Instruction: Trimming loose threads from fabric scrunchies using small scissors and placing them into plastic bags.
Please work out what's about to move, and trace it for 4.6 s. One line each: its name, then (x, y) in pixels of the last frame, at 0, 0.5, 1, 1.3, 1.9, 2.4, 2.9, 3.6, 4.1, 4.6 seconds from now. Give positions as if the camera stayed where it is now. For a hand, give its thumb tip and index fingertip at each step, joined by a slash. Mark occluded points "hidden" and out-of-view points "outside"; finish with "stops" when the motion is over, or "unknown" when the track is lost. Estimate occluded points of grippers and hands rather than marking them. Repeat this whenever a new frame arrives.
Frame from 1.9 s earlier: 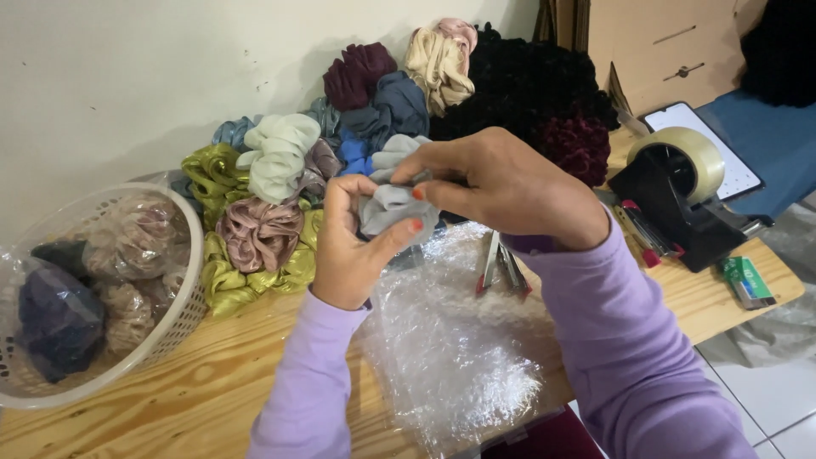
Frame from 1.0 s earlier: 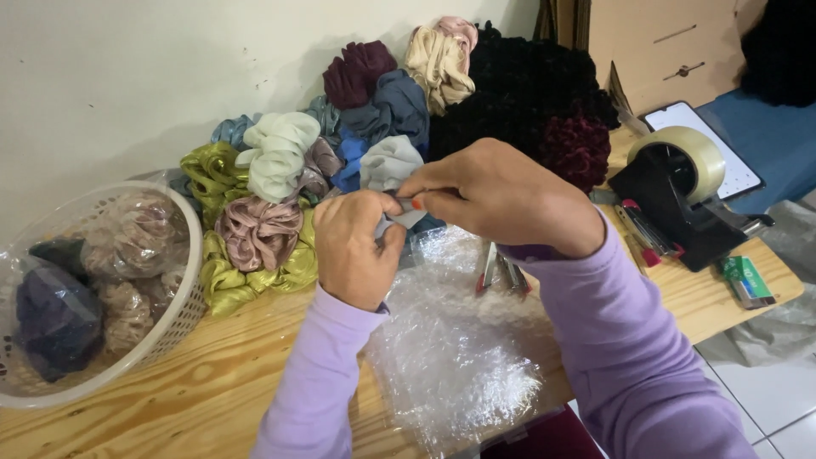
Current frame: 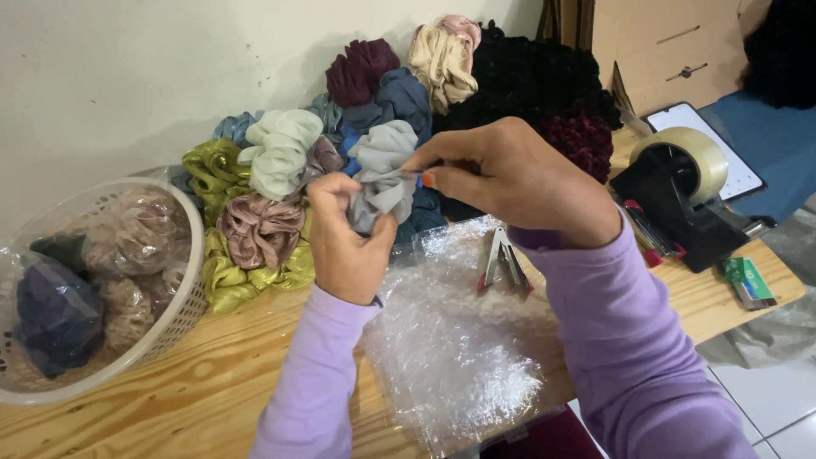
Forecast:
light gray fabric scrunchie: (384, 175) (393, 176) (386, 176) (381, 174) (379, 176) (372, 195) (364, 208) (382, 231) (378, 221) (383, 218)
small black thread snips: (431, 168) (428, 184) (431, 177) (437, 171) (422, 182) (424, 212) (408, 225) (415, 235) stops
left hand: (380, 215)/(358, 190) (385, 221)/(385, 205) (384, 217)/(377, 206) (378, 215)/(369, 203) (388, 218)/(354, 179) (382, 235)/(371, 226) (374, 237)/(359, 244) (391, 251)/(364, 229) (384, 249)/(366, 231) (393, 248)/(363, 228)
right hand: (429, 174)/(405, 172) (421, 192)/(394, 182) (420, 185)/(396, 181) (424, 177)/(402, 173) (410, 194)/(382, 189) (413, 226)/(381, 216) (405, 235)/(376, 224) (403, 245)/(374, 235) stops

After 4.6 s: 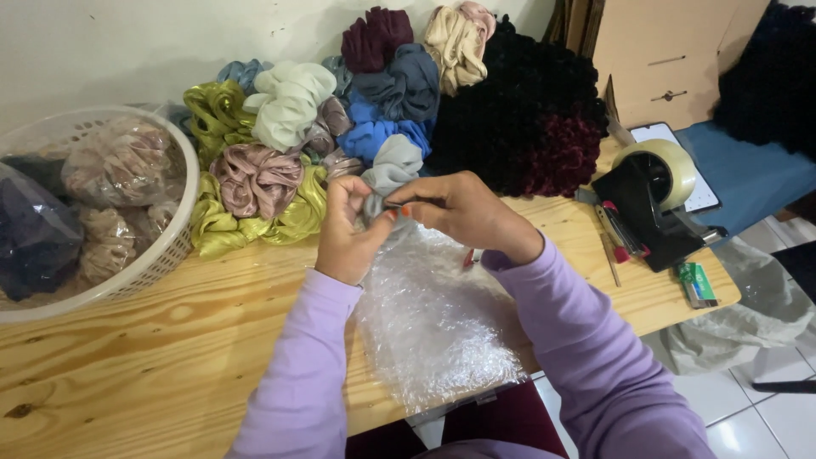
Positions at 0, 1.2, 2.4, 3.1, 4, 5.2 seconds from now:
left hand: (393, 214)/(366, 191) (390, 221)/(379, 201) (385, 213)/(373, 203) (382, 210)/(366, 192) (381, 212)/(363, 186) (387, 199)/(389, 166)
right hand: (410, 210)/(385, 201) (419, 203)/(392, 196) (418, 199)/(393, 188) (420, 196)/(393, 187) (417, 204)/(407, 180) (398, 225)/(397, 213)

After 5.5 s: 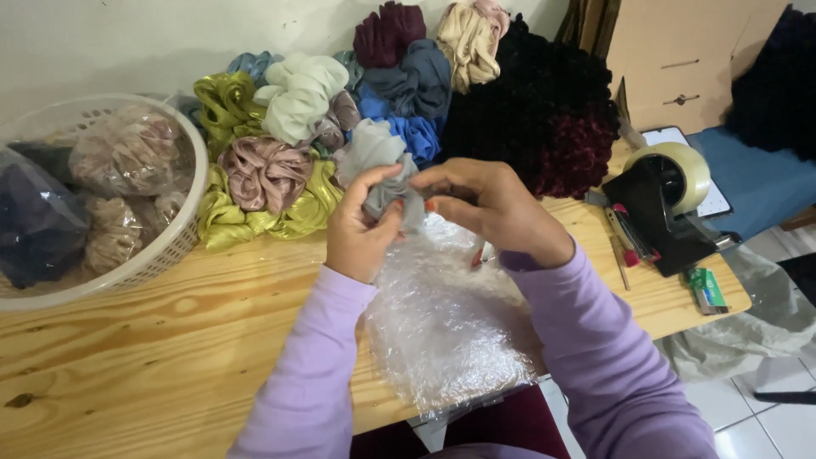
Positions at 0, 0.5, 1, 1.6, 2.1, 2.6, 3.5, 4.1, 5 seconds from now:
small black thread snips: (441, 193) (434, 198) (432, 186) (437, 186) (429, 187) (421, 196) (437, 180) (440, 184) (452, 164)
left hand: (398, 204)/(396, 168) (395, 205)/(388, 161) (381, 201)/(374, 163) (387, 212)/(376, 183) (393, 203)/(381, 198) (399, 205)/(381, 182) (396, 210)/(371, 177) (395, 213)/(390, 199) (393, 212)/(382, 201)
right hand: (430, 207)/(412, 192) (413, 205)/(400, 204) (417, 196)/(404, 192) (420, 193)/(412, 195) (419, 191)/(399, 191) (402, 201)/(390, 204) (423, 187)/(397, 184) (422, 187)/(405, 194) (433, 171)/(415, 177)

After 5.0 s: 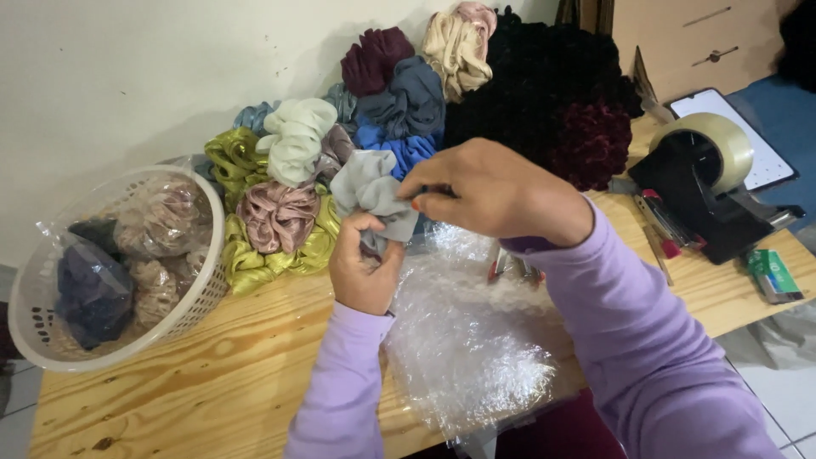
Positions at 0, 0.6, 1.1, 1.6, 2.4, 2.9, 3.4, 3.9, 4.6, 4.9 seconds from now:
light gray fabric scrunchie: (375, 194) (368, 194) (368, 196) (369, 195) (377, 194) (380, 197) (384, 198) (383, 203) (363, 189) (407, 197)
small black thread snips: (432, 190) (430, 210) (425, 216) (427, 209) (429, 207) (436, 195) (437, 199) (433, 183) (412, 198) (432, 162)
left hand: (395, 237)/(381, 230) (389, 225)/(368, 233) (407, 231)/(384, 240) (394, 235)/(364, 231) (404, 237)/(387, 226) (403, 239)/(382, 230) (408, 242)/(386, 220) (396, 241)/(366, 208) (414, 236)/(375, 216) (451, 227)/(384, 173)
right hand: (412, 201)/(398, 208) (409, 221)/(407, 226) (410, 221)/(412, 229) (407, 218)/(400, 222) (413, 213)/(419, 219) (421, 204)/(402, 204) (418, 205)/(406, 211) (412, 203)/(396, 173) (405, 209)/(400, 208) (419, 176)/(416, 173)

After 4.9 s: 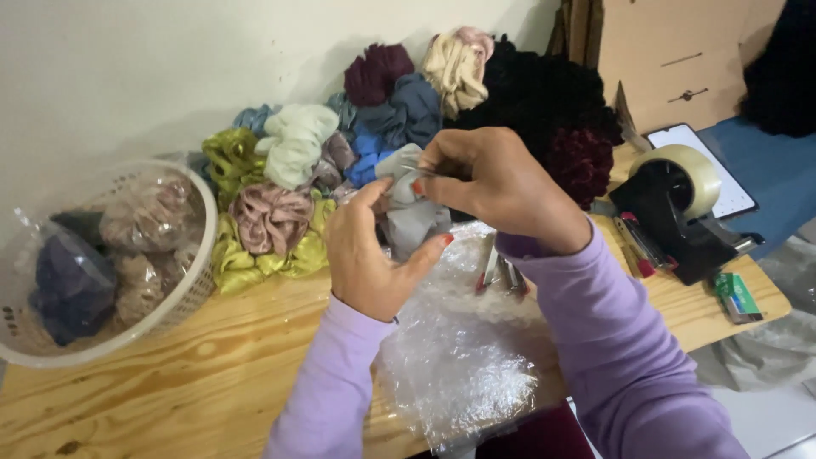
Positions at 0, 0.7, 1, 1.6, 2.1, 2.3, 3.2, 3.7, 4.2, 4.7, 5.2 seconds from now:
light gray fabric scrunchie: (411, 204) (392, 205) (394, 207) (390, 203) (393, 202) (388, 194) stops
small black thread snips: (436, 172) (440, 175) (425, 193) (427, 204) (441, 200) (457, 197) (450, 181) (445, 208) (441, 216) stops
left hand: (450, 235)/(389, 179) (396, 214)/(359, 186) (394, 226)/(372, 216) (400, 228)/(384, 227) (396, 224)/(372, 200) (392, 227)/(385, 218) (387, 229)/(385, 224) (390, 229)/(382, 222) (395, 228)/(388, 213) (393, 227)/(376, 201) (397, 231)/(389, 215)
right hand: (423, 185)/(421, 182) (420, 186)/(408, 177) (406, 197)/(385, 200) (406, 209)/(390, 214) (421, 207)/(412, 216) (437, 204)/(420, 214) (441, 193)/(417, 188) (430, 219)/(400, 215) (429, 225)/(405, 226) (427, 220)/(397, 220) (431, 227)/(401, 229)

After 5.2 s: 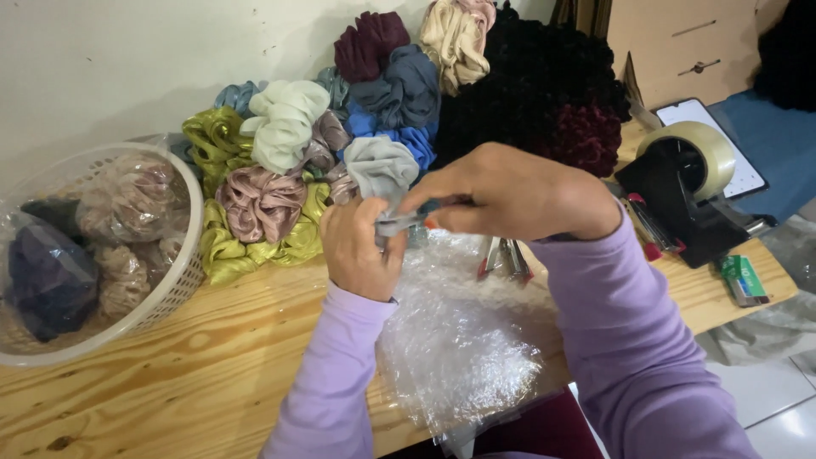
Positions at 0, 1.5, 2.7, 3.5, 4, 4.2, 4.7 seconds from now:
small black thread snips: (442, 204) (431, 177) (425, 193) (421, 189) (427, 188) (429, 186) (422, 197)
left hand: (394, 218)/(385, 202) (403, 218)/(382, 203) (417, 226)/(390, 193) (408, 222)/(386, 213) (391, 203)/(365, 209) (391, 203)/(354, 195) (379, 203)/(363, 211)
right hand: (432, 217)/(399, 219) (425, 189)/(388, 170) (414, 201)/(388, 197) (409, 197)/(384, 195) (412, 200)/(377, 183) (419, 197)/(384, 187) (407, 209)/(370, 206)

